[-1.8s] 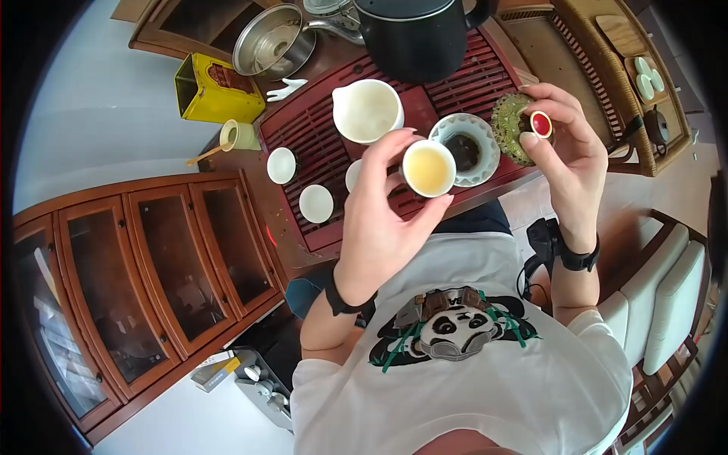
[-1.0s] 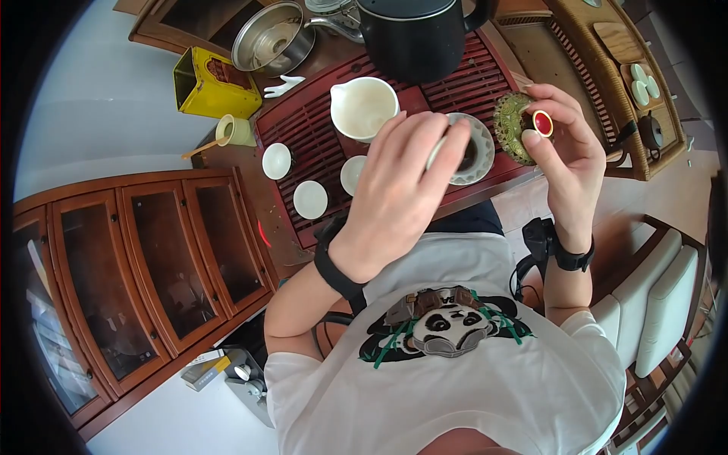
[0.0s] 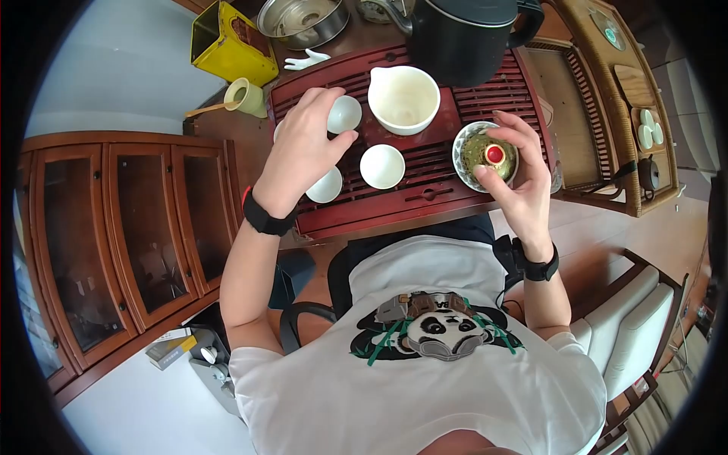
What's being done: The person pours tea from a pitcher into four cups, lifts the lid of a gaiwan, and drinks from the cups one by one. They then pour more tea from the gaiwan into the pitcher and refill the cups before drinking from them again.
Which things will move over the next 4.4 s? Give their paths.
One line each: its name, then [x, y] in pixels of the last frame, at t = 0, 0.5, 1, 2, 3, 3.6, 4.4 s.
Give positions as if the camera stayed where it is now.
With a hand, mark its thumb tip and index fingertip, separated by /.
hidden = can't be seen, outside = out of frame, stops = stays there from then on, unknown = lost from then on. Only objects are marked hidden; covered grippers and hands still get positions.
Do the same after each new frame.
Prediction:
small white teacup: [325, 185] [325, 185] [310, 184] [300, 184] stops
small white teacup: [382, 166] [382, 166] [382, 166] [368, 169] stops
patterned gaiwan bowl: [483, 157] [483, 157] [485, 156] [482, 155] [450, 73] [435, 59] [425, 52]
green gaiwan lid with red knob: [489, 157] [489, 156] [488, 154] [488, 153] [447, 65] [427, 49] [414, 43]
left hand: [349, 133]/[341, 92] [327, 188]/[298, 147] [327, 198]/[301, 159] [375, 190]/[364, 148] [383, 235]/[372, 200] [367, 234]/[348, 202] [365, 231]/[347, 199]
right hand: [478, 169]/[488, 135] [470, 168]/[476, 137] [468, 158]/[474, 137] [466, 153]/[472, 137] [416, 73]/[415, 55] [402, 65]/[396, 47] [392, 60]/[380, 47]

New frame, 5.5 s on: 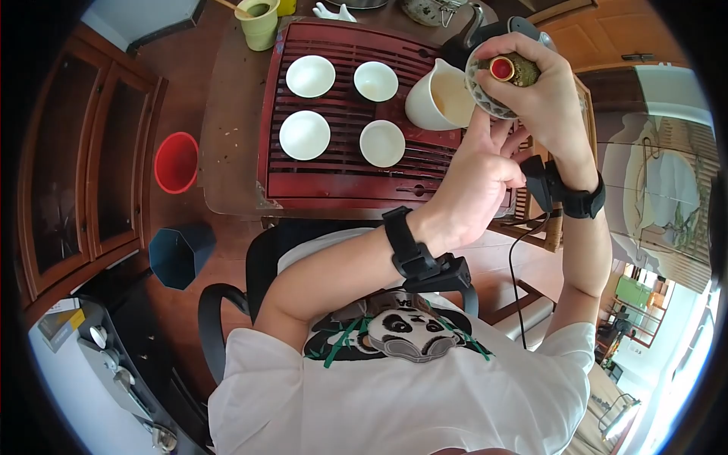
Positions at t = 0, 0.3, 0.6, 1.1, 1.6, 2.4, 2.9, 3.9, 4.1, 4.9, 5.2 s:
patterned gaiwan bowl: [497, 78] [488, 77] [493, 81] [493, 84] [491, 88] [516, 150] [498, 162] stops
green gaiwan lid with red knob: [508, 72] [495, 68] [501, 74] [499, 77] [489, 78] [524, 151] [503, 163] stops
left hand: [520, 181]/[514, 88] [515, 176]/[510, 82] [518, 182]/[514, 85] [518, 182]/[517, 89] [516, 178]/[517, 92] [486, 215]/[491, 135] [480, 221]/[477, 152] [472, 225]/[471, 156] [471, 226]/[471, 156] [398, 198]/[380, 207] [350, 172]/[315, 194]
right hand: [481, 74]/[480, 59] [470, 73]/[468, 50] [482, 81]/[479, 62] [480, 85]/[478, 67] [475, 78]/[475, 63] [511, 145]/[515, 132] [486, 166]/[493, 147] [500, 172]/[508, 155] [499, 173]/[506, 156] [486, 189]/[547, 146] [414, 125]/[499, 96]

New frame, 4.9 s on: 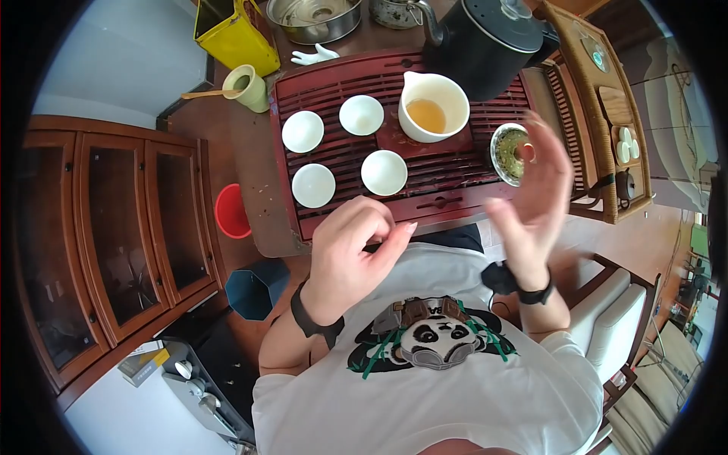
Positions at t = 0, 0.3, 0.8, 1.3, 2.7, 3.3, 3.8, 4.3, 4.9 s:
white spouted tea pitcher: [433, 108] [433, 108] [443, 97] [352, 107] [319, 97] [350, 89] [391, 88] [393, 85] [345, 154]
left hand: [401, 225]/[383, 238] [351, 212]/[324, 239] [318, 212]/[294, 234] [299, 220]/[283, 213] stops
right hand: [480, 198]/[544, 126] [402, 148]/[482, 85] [404, 129]/[452, 68] [335, 160]/[338, 75] [310, 153]/[295, 74] [339, 140]/[334, 66] [380, 141]/[370, 63] [377, 138]/[374, 60] [347, 209]/[319, 126]

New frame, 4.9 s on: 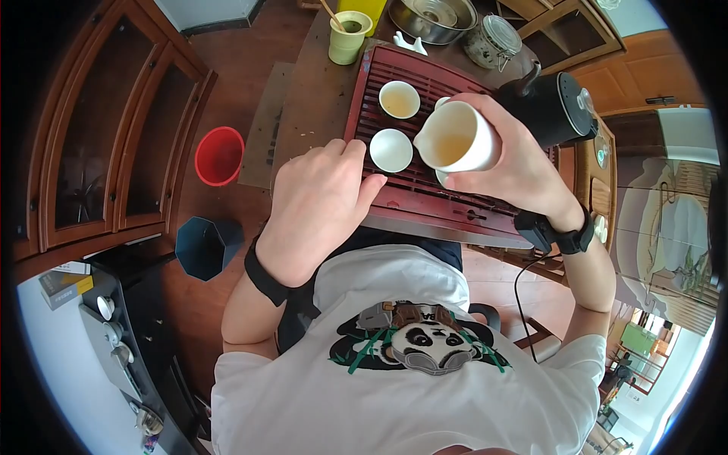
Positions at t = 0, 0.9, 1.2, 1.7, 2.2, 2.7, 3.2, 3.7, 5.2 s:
small white teacup: [442, 177] [442, 177] [442, 177] [442, 177] [442, 177] [442, 177] [442, 177] [452, 170] [544, 200]
green gaiwan lid with red knob: [539, 200] [539, 200] [539, 200] [539, 200] [539, 200] [539, 200] [539, 200] [539, 200] [553, 210]
white spouted tea pitcher: [455, 138] [446, 142] [447, 139] [500, 170] [503, 169] [495, 175] [518, 147] [508, 143] [507, 142]
left hand: [373, 180]/[356, 158] [377, 183]/[359, 160] [377, 182]/[359, 160] [379, 180]/[362, 159] [379, 179]/[363, 161] [397, 174]/[383, 167] [447, 200]/[462, 150] [448, 193]/[462, 150] [534, 211]/[562, 185]
right hand: [446, 182]/[451, 104] [435, 190]/[438, 100] [439, 189]/[443, 105] [488, 208]/[502, 137] [492, 207]/[500, 137] [487, 209]/[496, 139] [495, 161]/[533, 134] [483, 156]/[530, 133] [576, 213]/[575, 209]

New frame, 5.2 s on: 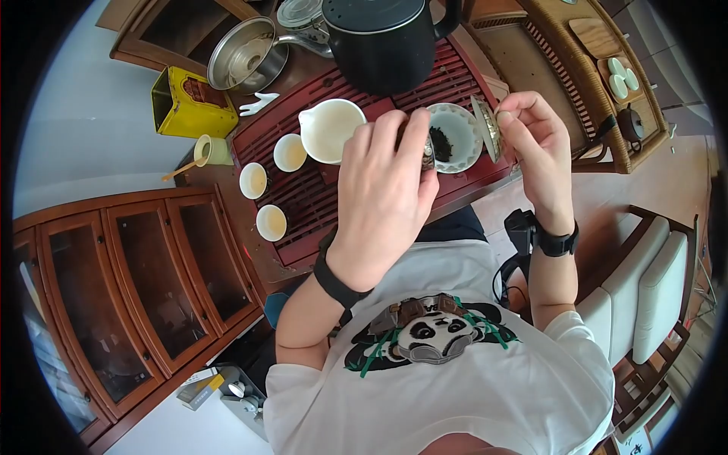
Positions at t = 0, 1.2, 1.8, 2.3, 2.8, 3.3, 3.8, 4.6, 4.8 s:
small white teacup: [271, 223] [271, 223] [271, 223] [278, 221] [420, 151] [438, 128] [319, 200] [275, 219] [277, 220]
small white teacup: [424, 149] [332, 190] stops
green gaiwan lid with red knob: [487, 127] [493, 124] [490, 126] [497, 125] [517, 124] [521, 124] [511, 126] stops
left hand: [422, 171]/[423, 115] [345, 207]/[314, 169] [295, 234]/[241, 217] [305, 228]/[260, 207] [431, 174]/[409, 126] [426, 158]/[447, 111] [348, 217]/[298, 174] [284, 227]/[251, 206] [248, 214]/[226, 193]
right hand: [500, 116]/[499, 110] [514, 103]/[497, 107] [513, 105]/[496, 105] [516, 112]/[496, 95] [535, 110]/[515, 97] [543, 103]/[521, 100] [532, 113]/[512, 97] [530, 126]/[510, 92] [526, 116]/[512, 88]

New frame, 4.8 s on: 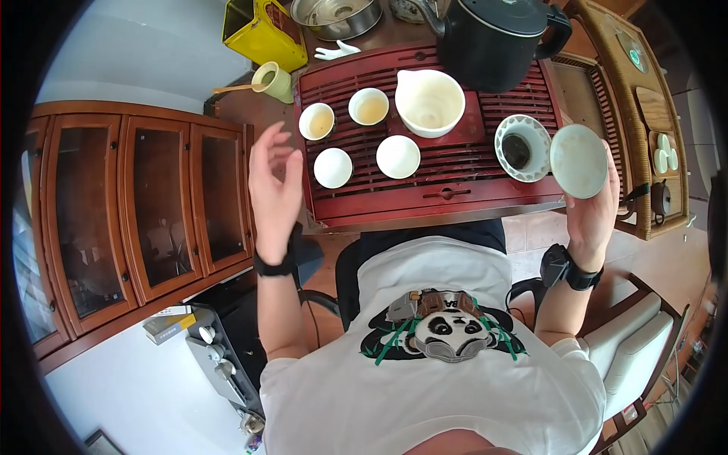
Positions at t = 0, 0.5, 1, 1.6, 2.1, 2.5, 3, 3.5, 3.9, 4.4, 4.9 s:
small white teacup: [369, 107] [369, 107] [369, 107] [369, 107] [369, 107] [369, 107] [369, 107] [369, 107] [369, 106] [384, 103] [516, 147]
small white teacup: [316, 122] [318, 119] [380, 133] [525, 148] [459, 137] [387, 131] [319, 113] [325, 112] stops
left hand: [301, 154]/[283, 124] [323, 142]/[316, 100] [400, 169]/[367, 100] [509, 169]/[530, 120] [507, 153]/[546, 121] [395, 160]/[381, 89] [325, 131]/[326, 88] [341, 128]/[338, 77] [367, 128]/[372, 85] [407, 140]/[383, 63] [511, 170]/[522, 121]
right hand: [595, 156]/[588, 128] [598, 158]/[585, 133] [602, 154]/[588, 137] [611, 154]/[593, 143] [608, 161]/[597, 141] [602, 161]/[592, 135] [601, 156]/[587, 141] [602, 153]/[588, 141] [604, 153]/[589, 144] stops

